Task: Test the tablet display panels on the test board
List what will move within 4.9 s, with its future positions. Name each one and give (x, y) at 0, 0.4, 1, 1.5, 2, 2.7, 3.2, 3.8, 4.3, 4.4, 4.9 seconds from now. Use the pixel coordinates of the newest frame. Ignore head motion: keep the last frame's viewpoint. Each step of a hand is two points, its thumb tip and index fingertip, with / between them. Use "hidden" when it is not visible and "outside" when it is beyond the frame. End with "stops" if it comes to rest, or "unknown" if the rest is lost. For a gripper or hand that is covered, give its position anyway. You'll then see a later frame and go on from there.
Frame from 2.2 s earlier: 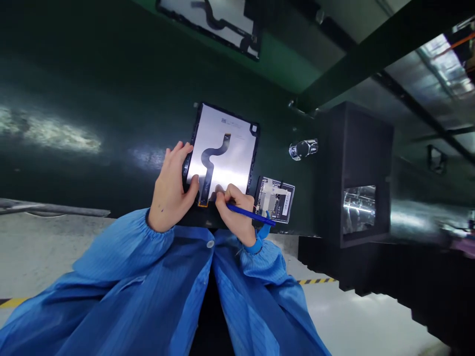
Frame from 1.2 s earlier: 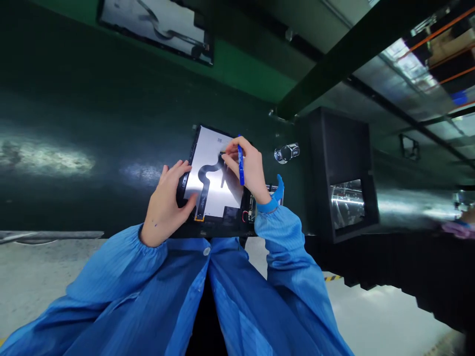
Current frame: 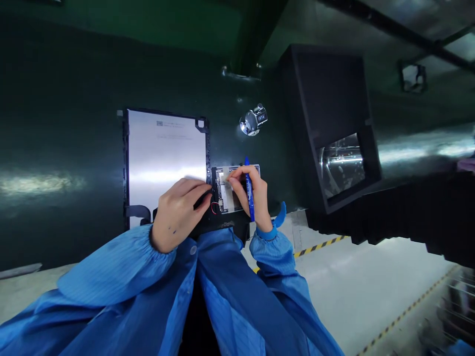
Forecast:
blue pen: (249, 191) (250, 191) (245, 191) (245, 190) (239, 190) (221, 197) (269, 200) (220, 204) (257, 190) (257, 190) (276, 190)
tablet display panel: (166, 170) (166, 170) (166, 170) (166, 170) (166, 170) (168, 174) (190, 184) (149, 165) (135, 175) (137, 175) (150, 176)
clear protective film: hidden hidden hidden hidden hidden hidden hidden (149, 166) (134, 175) (136, 175) (149, 176)
left hand: (207, 190)/(212, 188) (207, 190)/(215, 189) (211, 194)/(217, 193) (211, 193)/(218, 195) (210, 190)/(215, 194) (95, 211)/(104, 180) (129, 179)/(183, 172) (76, 155)/(123, 150) (83, 174)/(87, 168) unknown
right hand: (230, 179)/(232, 178) (230, 179)/(232, 179) (226, 181)/(229, 181) (225, 182)/(229, 181) (221, 182)/(224, 180) (196, 220)/(199, 165) (238, 193)/(246, 142) (189, 183)/(206, 122) (247, 176)/(240, 179) (247, 177)/(240, 181) (261, 168)/(262, 172)

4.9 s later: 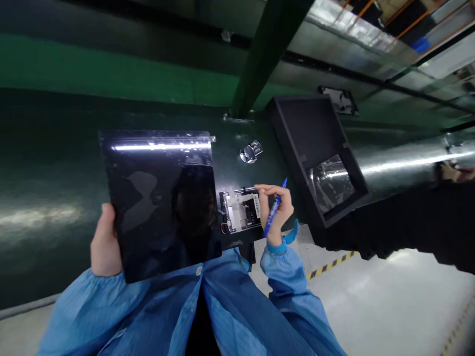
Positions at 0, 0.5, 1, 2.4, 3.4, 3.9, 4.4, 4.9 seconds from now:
blue pen: (275, 208) (221, 214) (229, 211) (251, 217) (231, 155) (230, 157) (225, 158) (263, 161)
tablet display panel: (165, 203) (166, 199) (166, 201) (178, 206) (187, 223) (189, 221) (188, 221) (176, 207)
clear protective film: (165, 203) (166, 199) (166, 201) (155, 195) (133, 144) (73, 139) (66, 138) (176, 207)
left hand: (113, 197)/(124, 194) (115, 201)/(131, 192) (116, 205)/(127, 195) (124, 210)/(148, 208) (139, 202)/(162, 197) (139, 198)/(166, 193) (141, 198)/(164, 195) (136, 195)/(157, 191)
right hand: (260, 190)/(261, 193) (198, 207)/(229, 164) (206, 204)/(233, 162) (205, 220)/(216, 223) (217, 153)/(210, 123) (217, 149)/(203, 130) (214, 154)/(198, 132) (227, 149)/(230, 119)

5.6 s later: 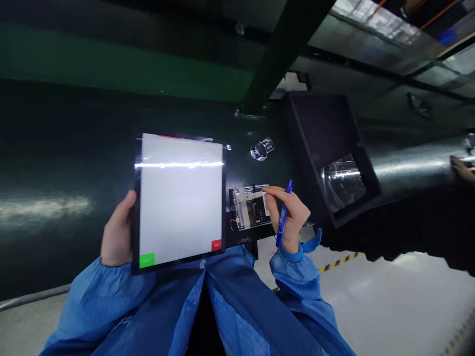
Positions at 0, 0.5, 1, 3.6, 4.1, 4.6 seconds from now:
blue pen: (284, 214) (268, 210) (267, 211) (347, 234) (338, 231) (333, 230)
tablet display panel: (181, 201) (166, 200) (166, 198) (123, 64) stops
black foam tray: (330, 156) (330, 156) (330, 156) (323, 158) (317, 153) (315, 149)
clear protective film: (181, 201) (170, 199) (170, 199) hidden hidden hidden
left hand: (138, 193)/(153, 191) (128, 195)/(138, 193) (128, 194)/(140, 193) unknown
right hand: (267, 196)/(262, 192) (258, 194)/(253, 193) (258, 194)/(254, 193) (351, 225)/(355, 225) (344, 225)/(344, 221) (338, 222)/(341, 221)

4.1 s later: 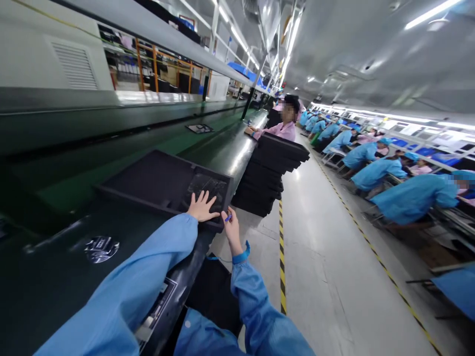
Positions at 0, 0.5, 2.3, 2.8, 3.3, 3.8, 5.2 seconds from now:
blue pen: (228, 217) (226, 219) hidden (249, 239) outside outside outside
black foam tray: (169, 188) (166, 186) (217, 294) (217, 294) hidden hidden hidden

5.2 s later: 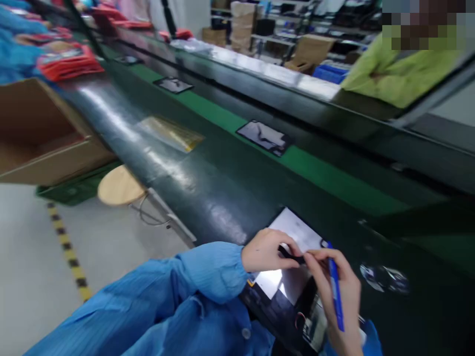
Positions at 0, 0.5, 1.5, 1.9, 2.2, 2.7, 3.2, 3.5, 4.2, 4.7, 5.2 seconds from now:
blue pen: (335, 287) (339, 298) outside (344, 345) (344, 346) (344, 346) (344, 345) (345, 346) (344, 341) (351, 347) (314, 332)
left hand: (298, 266)/(297, 260) (294, 278)/(290, 276) (312, 309)/(318, 310) (305, 300)/(307, 301) (301, 299)/(302, 299) (303, 303)/(304, 301) (302, 305)/(304, 303) (302, 304)/(305, 303) (304, 305)/(306, 303) (307, 308)/(311, 299) (250, 235)/(250, 237)
right hand: (301, 253)/(311, 258) (311, 284)/(318, 279) (342, 320)/(344, 325) (331, 316)/(329, 316) (331, 315)/(329, 316) (330, 315)/(328, 315) (331, 315)/(329, 315) (331, 315)/(330, 316) (322, 313)/(327, 313) (327, 308)/(336, 306) (279, 326)/(307, 280)

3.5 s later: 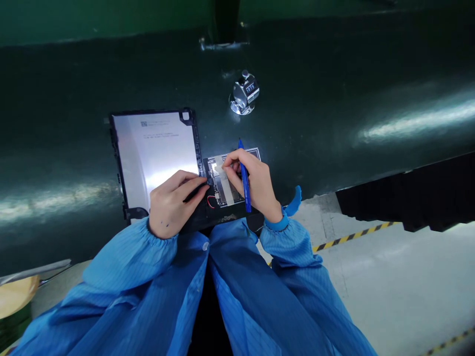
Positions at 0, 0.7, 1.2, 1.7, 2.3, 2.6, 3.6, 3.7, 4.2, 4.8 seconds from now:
blue pen: (245, 177) (243, 175) (244, 175) (218, 194) (288, 192) (225, 195) (265, 181) (261, 181) (200, 217) (181, 221)
tablet display panel: (157, 163) (157, 163) (157, 163) (157, 173) (216, 170) (144, 181) (130, 175) (129, 175) (146, 175) (151, 178)
clear protective film: hidden hidden hidden hidden (219, 169) (140, 182) (126, 176) (124, 175) (141, 175) (145, 178)
left hand: (205, 183)/(207, 180) (206, 183)/(209, 179) (207, 183)/(205, 174) (80, 191)/(111, 185) (114, 172)/(144, 158) (84, 167)/(128, 169) (58, 181)/(95, 180) (58, 180)/(91, 178) (65, 178)/(101, 165) (69, 183)/(100, 174)
right hand: (228, 167)/(225, 170) (222, 173)/(223, 170) (217, 167)/(223, 157) (196, 218)/(189, 163) (250, 176)/(283, 117) (198, 177)/(206, 125) (249, 158)/(247, 164) (242, 161)/(242, 161) (173, 202)/(162, 185) (154, 212)/(146, 192)

